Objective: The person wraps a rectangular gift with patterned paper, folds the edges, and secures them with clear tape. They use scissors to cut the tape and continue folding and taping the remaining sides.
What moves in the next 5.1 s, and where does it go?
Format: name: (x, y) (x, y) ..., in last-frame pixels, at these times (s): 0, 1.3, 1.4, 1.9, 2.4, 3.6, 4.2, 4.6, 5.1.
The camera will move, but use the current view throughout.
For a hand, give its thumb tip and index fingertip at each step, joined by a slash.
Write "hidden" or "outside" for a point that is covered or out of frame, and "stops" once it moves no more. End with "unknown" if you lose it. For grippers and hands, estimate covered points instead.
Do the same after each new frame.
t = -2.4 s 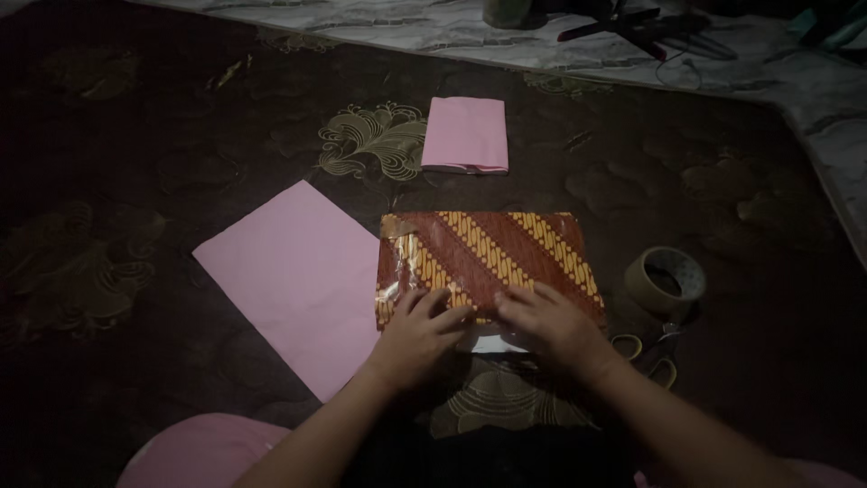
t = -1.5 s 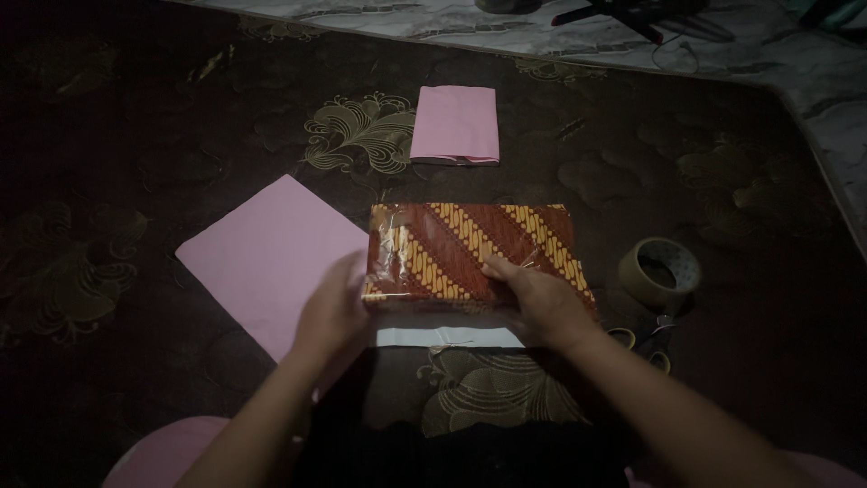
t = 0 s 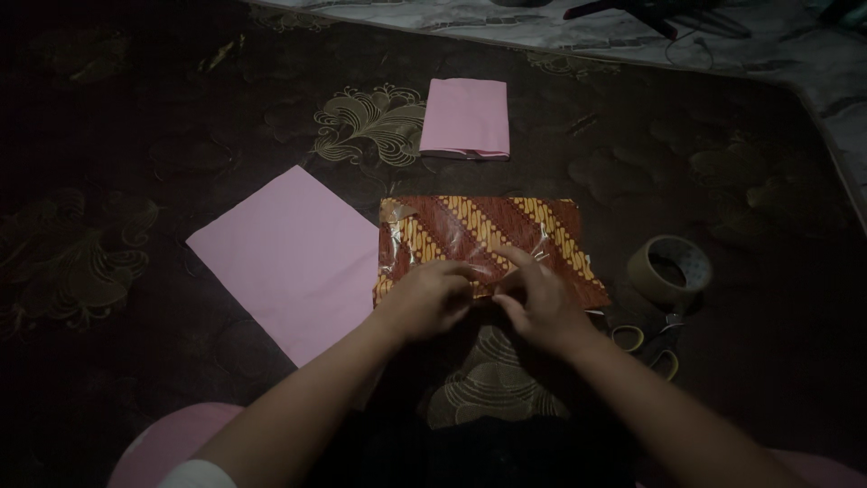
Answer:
left hand: (465, 304)/(466, 300) (477, 292)/(473, 289) (476, 295)/(475, 290) (478, 293)/(476, 288) (479, 292)/(473, 290) (482, 305)/(523, 303) (490, 309)/(518, 293) (485, 311)/(513, 296) (440, 298)/(453, 295)
right hand: (498, 301)/(499, 247) (498, 293)/(501, 280) (500, 305)/(508, 299) (499, 319)/(508, 311) (504, 331)/(514, 326) (517, 275)/(521, 285) (512, 278)/(517, 273) (511, 268)/(542, 245) (532, 325)/(530, 266)

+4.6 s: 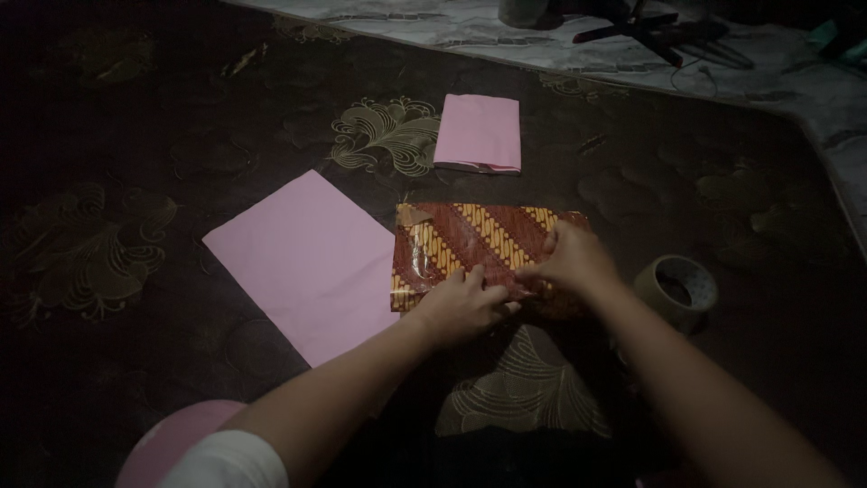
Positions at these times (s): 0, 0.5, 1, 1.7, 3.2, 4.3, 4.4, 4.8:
gift wrapped in brown and yellow batik paper: (493, 258) (479, 259) (474, 266) (495, 273) (500, 253) (569, 238) (565, 251) (528, 305)
left hand: (493, 318)/(520, 304) (450, 303)/(462, 301) (479, 307)/(454, 286) (450, 288)/(444, 254) (442, 300)/(450, 297) (427, 208)/(437, 166) (451, 232)/(441, 166) (436, 204)/(446, 208)
right hand: (520, 277)/(550, 256) (539, 333)/(538, 276) (537, 281)/(535, 248) (479, 300)/(476, 244) (541, 303)/(484, 284) (679, 222)/(616, 219) (654, 235)/(606, 221) (594, 208)/(586, 214)

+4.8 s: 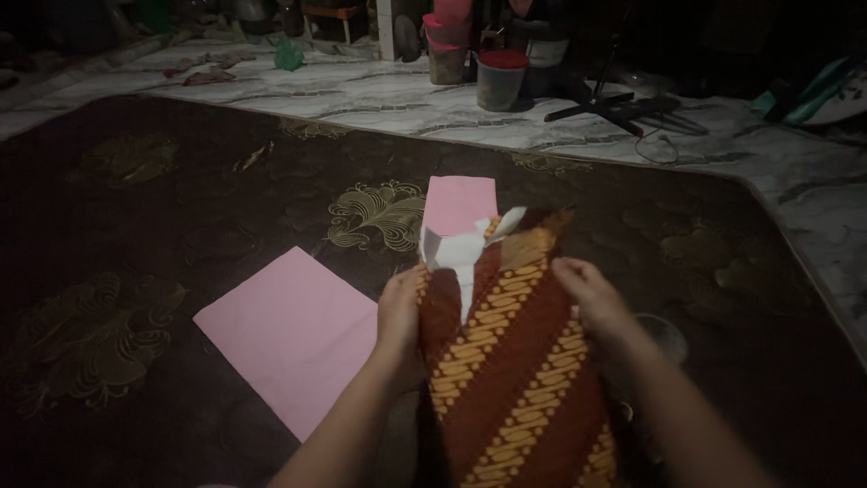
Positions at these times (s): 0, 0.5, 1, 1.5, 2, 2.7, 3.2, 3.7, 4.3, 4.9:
gift wrapped in brown and yellow batik paper: (509, 366) (482, 374) (485, 369) (488, 376) (492, 380) (494, 379) (491, 374) (484, 371) (499, 359) (522, 392)
left hand: (417, 278)/(428, 281) (430, 328)/(423, 319) (447, 319)/(441, 299) (475, 327)/(460, 295) (475, 328)/(461, 294) (476, 329)/(461, 294) (477, 330)/(461, 295) (462, 322)/(450, 294) (450, 293)/(444, 277) (515, 335)/(448, 281)
right hand: (557, 272)/(555, 277) (510, 329)/(513, 303) (494, 321)/(497, 298) (479, 321)/(474, 309) (480, 300)/(483, 307) (515, 277)/(509, 285) (534, 266)/(525, 269) (581, 256)/(572, 256) (518, 281)/(527, 271) (460, 307)/(505, 282)

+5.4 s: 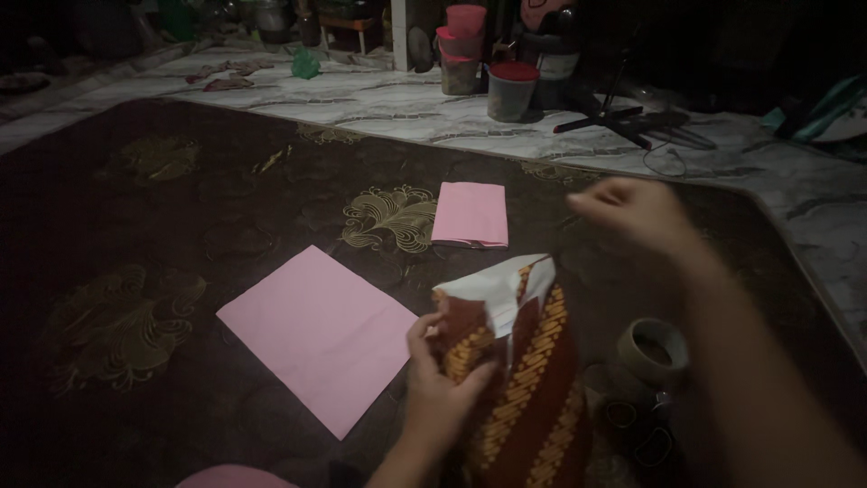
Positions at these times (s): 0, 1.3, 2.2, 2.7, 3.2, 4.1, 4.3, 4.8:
gift wrapped in brown and yellow batik paper: (518, 377) (517, 431) (507, 430) (511, 432) (510, 430) (510, 433) (512, 439) (516, 419)
left hand: (489, 366)/(436, 314) (447, 379)/(468, 379) (444, 380)/(449, 380) (484, 456)/(483, 398) (460, 371)/(463, 391) (464, 388)/(423, 375) (471, 403)/(435, 351) (497, 350)/(495, 301)
right hand: (574, 208)/(578, 215) (578, 401)/(555, 375) (538, 388)/(527, 366) (526, 368)/(517, 349) (533, 392)/(513, 348) (528, 361)/(536, 352) (524, 370)/(528, 329) (530, 336)/(517, 315)

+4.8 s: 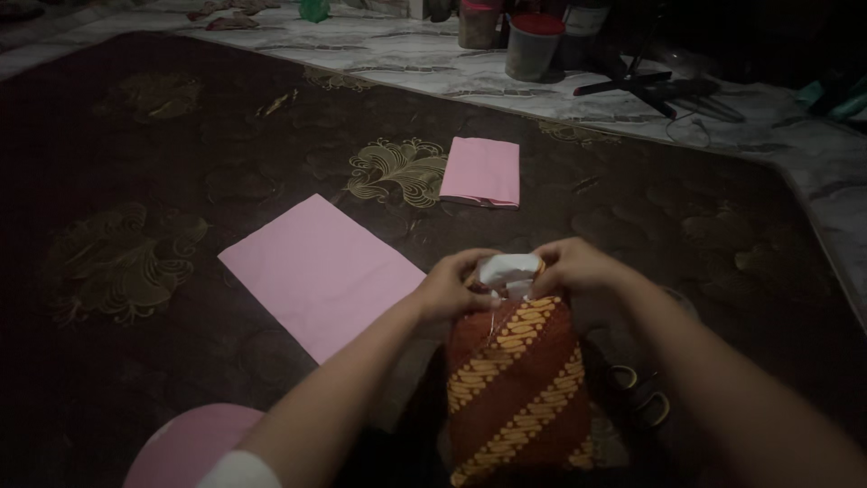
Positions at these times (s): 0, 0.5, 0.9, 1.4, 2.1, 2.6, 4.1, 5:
gift wrapped in brown and yellow batik paper: (516, 373) (513, 374) (516, 381) (513, 376) (517, 386) (519, 389) (524, 404) (524, 405)
left hand: (502, 304)/(504, 256) (494, 311)/(496, 298) (503, 323)/(491, 312) (506, 323)/(492, 317) (470, 341)/(479, 340) (526, 357)/(517, 306) (502, 324)/(499, 334) (505, 341)/(508, 342)
right hand: (536, 294)/(524, 273) (547, 285)/(530, 273) (530, 309)/(527, 301) (533, 310)/(523, 291) (545, 327)/(536, 324) (549, 334)/(536, 327) (512, 335)/(527, 315) (533, 322)/(532, 293)

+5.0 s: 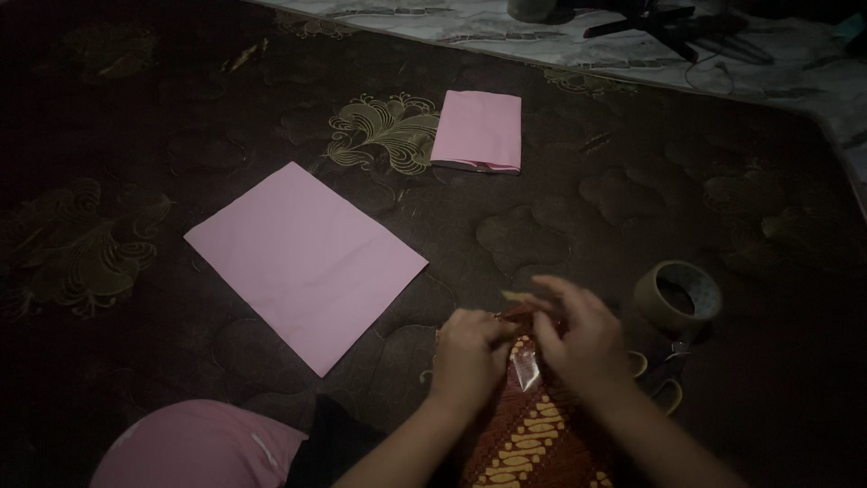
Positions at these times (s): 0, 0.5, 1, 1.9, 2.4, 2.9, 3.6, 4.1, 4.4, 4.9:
gift wrapped in brown and yellow batik paper: (531, 409) (529, 407) (518, 416) (522, 401) (507, 350) (506, 348) (506, 346) (508, 344) (512, 347) (516, 345)
left hand: (510, 336)/(512, 337) (516, 333)/(506, 348) (499, 341)/(512, 326) (474, 321)/(468, 303) (419, 326)/(410, 293) (444, 326)/(427, 293) (450, 334)/(427, 294) (461, 325)/(429, 282) (455, 323)/(434, 283) (456, 336)/(451, 315)
right hand: (542, 316)/(540, 283) (559, 310)/(566, 278) (526, 366)/(522, 315) (554, 398)/(568, 366) (444, 350)/(437, 299) (452, 349)/(445, 298) (465, 328)/(464, 288) (508, 344)/(525, 294) (480, 346)/(490, 296) (468, 336)/(448, 302)

